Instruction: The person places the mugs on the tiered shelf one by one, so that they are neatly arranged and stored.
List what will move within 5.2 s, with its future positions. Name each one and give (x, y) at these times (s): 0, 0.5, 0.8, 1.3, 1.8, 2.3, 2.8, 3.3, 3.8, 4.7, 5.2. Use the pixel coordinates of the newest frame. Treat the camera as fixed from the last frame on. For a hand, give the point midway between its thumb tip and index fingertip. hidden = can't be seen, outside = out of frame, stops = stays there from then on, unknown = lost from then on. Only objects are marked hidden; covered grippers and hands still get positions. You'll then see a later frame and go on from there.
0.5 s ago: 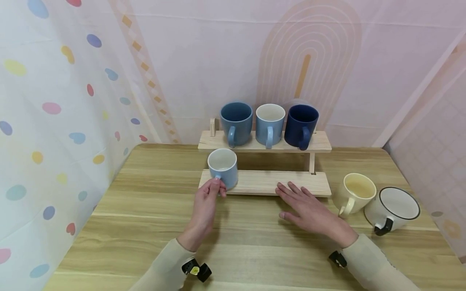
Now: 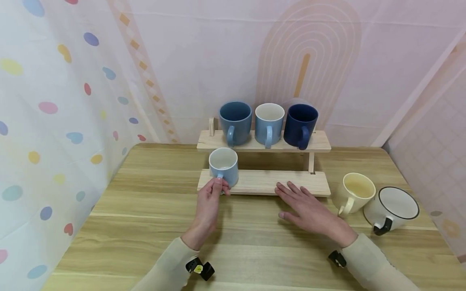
left hand: (215, 182) (217, 181) (216, 181) (201, 183) (191, 181) (197, 185) stops

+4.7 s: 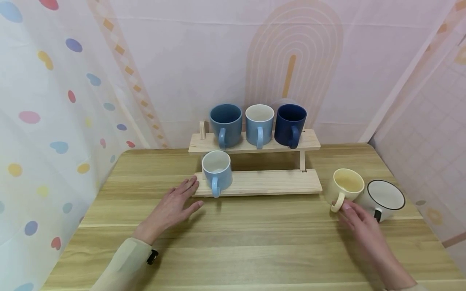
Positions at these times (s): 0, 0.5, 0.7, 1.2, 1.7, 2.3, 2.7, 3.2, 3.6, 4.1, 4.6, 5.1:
pale yellow mug: (345, 188) (345, 188) (345, 187) (345, 187) (343, 180) (337, 174) (322, 175) (302, 175) (287, 174) (274, 173) (262, 172) (254, 172)
right hand: (329, 200) (322, 195) (322, 194) (322, 195) (326, 194) (323, 195) (311, 197) (293, 198) (278, 195) (264, 192) (252, 190) (243, 188)

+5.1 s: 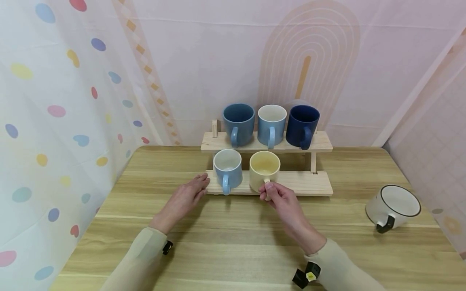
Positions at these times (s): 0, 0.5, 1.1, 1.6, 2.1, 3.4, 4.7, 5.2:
right hand: (253, 187) (249, 186) (246, 182) (246, 181) (247, 180) (343, 187) (389, 223) (383, 220)

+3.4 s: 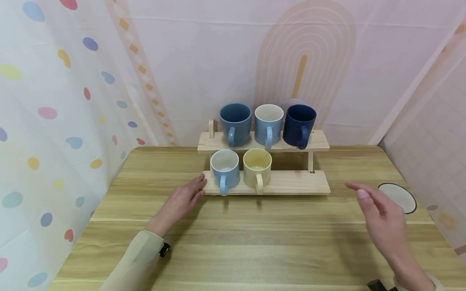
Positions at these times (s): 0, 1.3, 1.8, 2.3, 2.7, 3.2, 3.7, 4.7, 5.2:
white mug with black rim and handle: (397, 200) (397, 200) (397, 200) (390, 203) (390, 204) (391, 198) (383, 187) (335, 175) (322, 174)
right hand: (341, 186) (386, 221) (380, 218) (371, 216) (372, 216) (375, 214) (369, 209) (323, 198) (308, 195)

